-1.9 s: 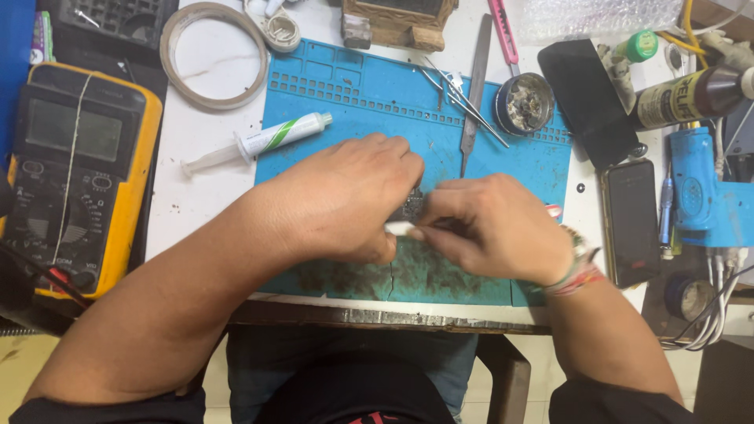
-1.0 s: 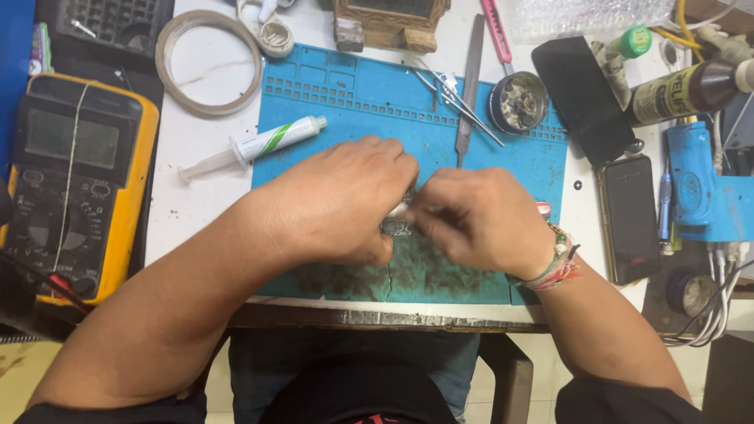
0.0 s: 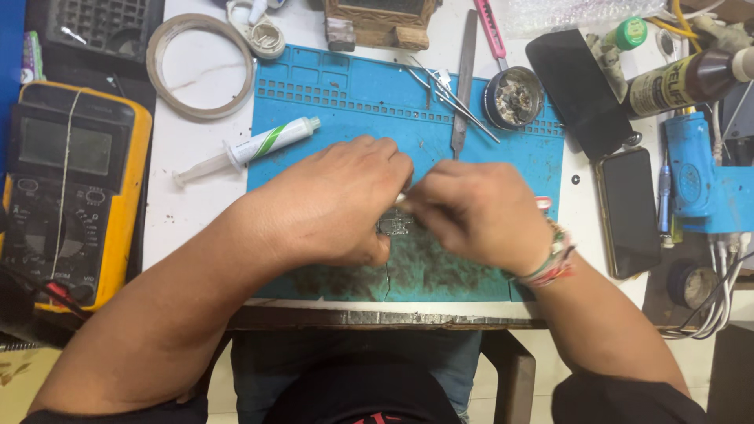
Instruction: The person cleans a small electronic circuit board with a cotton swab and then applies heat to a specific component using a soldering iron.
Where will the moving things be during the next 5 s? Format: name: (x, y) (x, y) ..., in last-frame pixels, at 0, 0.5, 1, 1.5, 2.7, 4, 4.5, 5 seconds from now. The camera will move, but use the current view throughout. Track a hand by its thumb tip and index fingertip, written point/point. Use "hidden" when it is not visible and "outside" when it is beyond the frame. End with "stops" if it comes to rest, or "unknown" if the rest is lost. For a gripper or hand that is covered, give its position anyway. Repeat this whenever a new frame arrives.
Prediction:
white and red toothbrush: (471, 201) (487, 207) (490, 208) (489, 214) (477, 196) (491, 202) (462, 222) (495, 206)
right hand: (417, 210)/(424, 202) (433, 218)/(441, 211) (433, 226)/(441, 219) (433, 239)/(438, 231) (418, 206)/(428, 199) (429, 219)/(433, 210) (415, 243)/(419, 233) (435, 225)/(445, 220)

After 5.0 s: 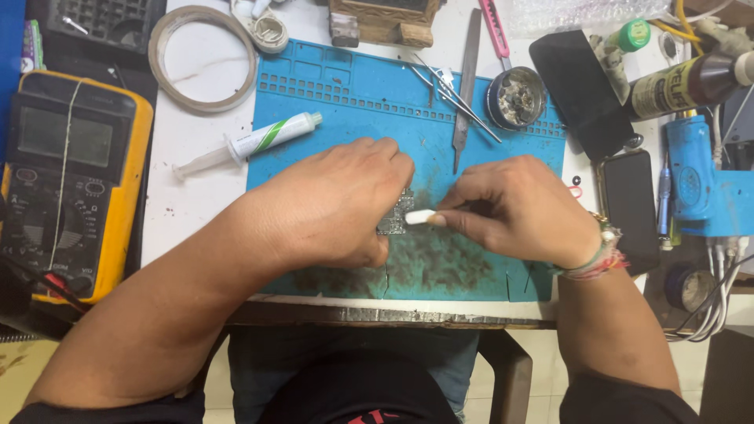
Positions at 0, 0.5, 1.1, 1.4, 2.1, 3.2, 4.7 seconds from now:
white and red toothbrush: (494, 205) (473, 222) (478, 205) (478, 203) (532, 163) (522, 166) (522, 166)
metal tweezers: (459, 100) (459, 100) (459, 100) (459, 100) (459, 100) (509, 175) (522, 167)
left hand: (375, 248)/(386, 189) (374, 249)/(389, 187) (376, 248)/(390, 185) (376, 247)/(389, 186) (377, 245)/(387, 187) (377, 252)/(392, 187) (404, 156)/(380, 151)
right hand: (433, 224)/(443, 219) (420, 236)/(426, 229) (419, 216)/(431, 211) (417, 212)/(432, 209) (484, 140)/(508, 139) (458, 162)/(465, 154) (491, 148)/(484, 146)

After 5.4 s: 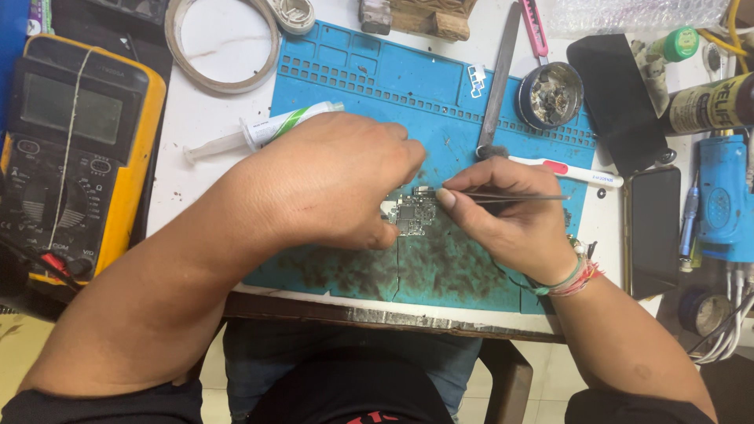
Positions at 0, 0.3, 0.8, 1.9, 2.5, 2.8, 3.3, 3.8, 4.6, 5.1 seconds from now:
small circuit board: (408, 212) (409, 209) (409, 209) (409, 207) (410, 207) (411, 207) (411, 206) (414, 206) (420, 202) (416, 208)
metal tweezers: (498, 197) (501, 199) (498, 196) (496, 192) (500, 189) (499, 196) (500, 199) (505, 186) (523, 175) (668, 86)
left hand: (382, 239)/(395, 176) (385, 241)/(393, 176) (386, 243)/(395, 175) (386, 242)/(397, 174) (388, 241)/(398, 173) (388, 242)/(396, 173) (387, 241)/(399, 172) (390, 241)/(397, 172) (386, 204)/(397, 164) (380, 215)/(417, 181)
right hand: (448, 198)/(452, 192) (449, 200)/(452, 191) (449, 197)/(453, 188) (446, 196)/(452, 187) (450, 191)/(457, 184) (450, 195)/(456, 189) (449, 200)/(456, 196) (458, 181)/(466, 173) (486, 154)/(489, 144) (624, 77)/(633, 64)

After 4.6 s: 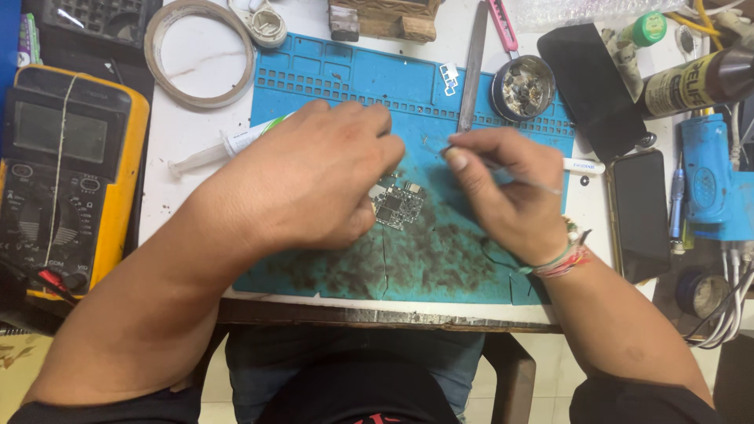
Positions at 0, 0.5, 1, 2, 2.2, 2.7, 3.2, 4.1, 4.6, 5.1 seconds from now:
metal tweezers: (498, 168) (634, 69) (612, 80) (601, 70) (603, 72) (586, 75) (604, 64) (485, 186) (478, 190) (473, 187)
round flux tin: (523, 88) (523, 88) (523, 88) (517, 60) (517, 59) (514, 55) (512, 50) (515, 57) stops
pink utility knife: (502, 24) (502, 24) (502, 24) (484, 12) (482, 10) (474, 9) (463, 22) stops
left hand: (364, 208)/(372, 168) (360, 219)/(394, 183) (374, 231)/(372, 168) (374, 232)/(372, 170) (374, 230)/(374, 170) (375, 229)/(375, 171) (377, 232)/(375, 174) (368, 229)/(375, 166) stops
right hand: (459, 150)/(462, 140) (588, 63)/(597, 50) (563, 71)/(571, 65) (561, 55)/(571, 54) (564, 56)/(576, 58) (552, 64)/(557, 63) (578, 58)/(580, 45) (462, 198)/(449, 187) (451, 206)/(447, 194) (445, 204)/(440, 192)

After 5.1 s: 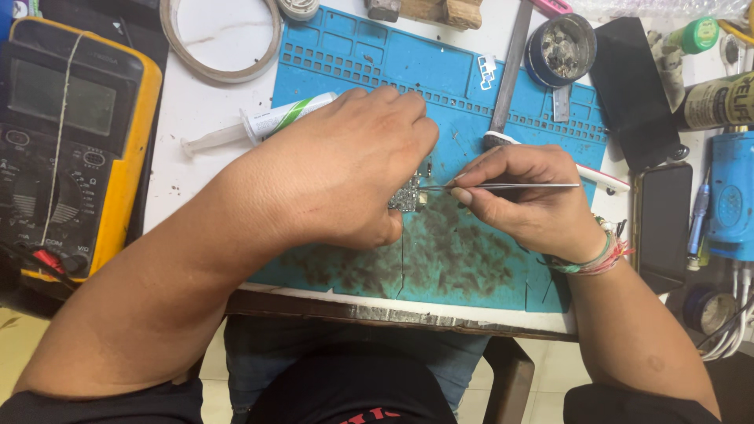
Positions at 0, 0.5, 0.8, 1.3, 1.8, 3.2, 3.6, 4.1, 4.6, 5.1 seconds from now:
metal tweezers: (500, 186) (500, 188) (499, 188) (499, 189) (499, 196) (461, 230) (503, 200) (505, 139) stops
right hand: (468, 201)/(465, 188) (469, 202)/(466, 189) (469, 202)/(466, 190) (468, 203)/(464, 190) (470, 208)/(465, 197) (456, 249)/(444, 235) (479, 192)/(471, 181) (507, 190)/(497, 146) (565, 128)/(597, 103) (702, 96)/(736, 77)

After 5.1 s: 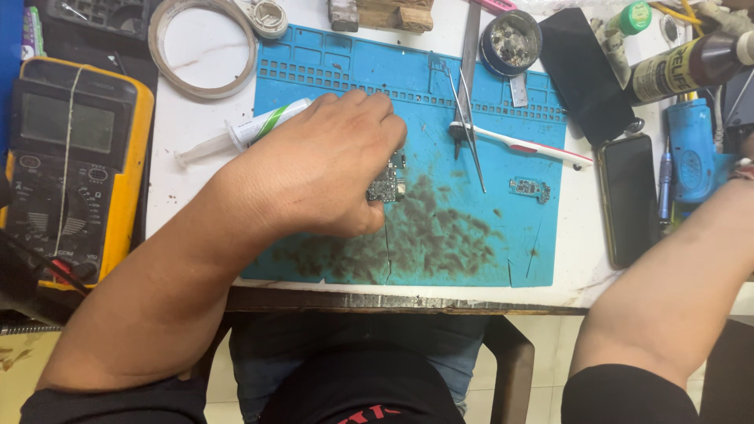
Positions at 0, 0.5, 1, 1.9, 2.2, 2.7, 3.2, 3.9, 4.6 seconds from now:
green soldering iron: hidden hidden hidden (552, 205) (503, 202) (490, 207) stops
right hand: (633, 69)/(660, 49) (641, 60)/(660, 47) (651, 88)/(662, 78) (526, 171)/(532, 164) (468, 189)/(482, 191) (457, 197)/(471, 197) stops

